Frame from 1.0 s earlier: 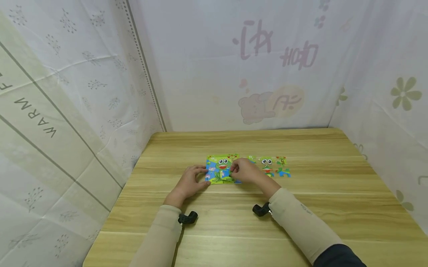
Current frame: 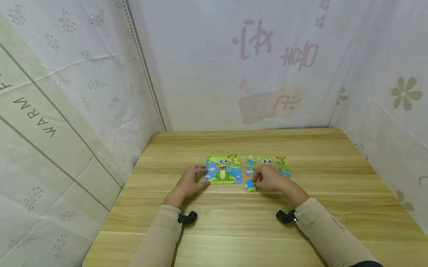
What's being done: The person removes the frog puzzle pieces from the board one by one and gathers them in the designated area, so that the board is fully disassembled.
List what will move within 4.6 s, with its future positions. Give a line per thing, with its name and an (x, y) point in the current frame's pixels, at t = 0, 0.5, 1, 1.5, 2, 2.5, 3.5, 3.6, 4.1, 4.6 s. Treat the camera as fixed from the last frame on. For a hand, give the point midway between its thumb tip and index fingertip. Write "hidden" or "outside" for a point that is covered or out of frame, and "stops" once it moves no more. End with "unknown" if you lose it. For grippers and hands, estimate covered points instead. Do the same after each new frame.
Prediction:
frog legs puzzle piece: (223, 178) (223, 178) (223, 178) (223, 178) (223, 178) (223, 178) (240, 178) (244, 179) (262, 184) (267, 186)
right hand: (252, 185) (252, 186) (247, 182) (228, 177) (222, 178) (222, 178) (240, 179) (244, 180) (263, 184) (269, 187)

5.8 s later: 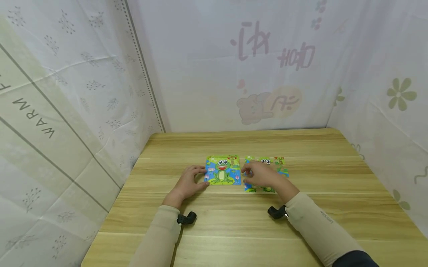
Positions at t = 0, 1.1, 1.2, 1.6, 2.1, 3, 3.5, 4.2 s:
blue pond corner puzzle piece: (235, 179) (235, 179) (235, 179) (235, 179) (236, 177) (258, 176) (276, 180) (285, 186)
right hand: (238, 179) (230, 179) (230, 180) (230, 177) (232, 175) (258, 177) (276, 180) (286, 185)

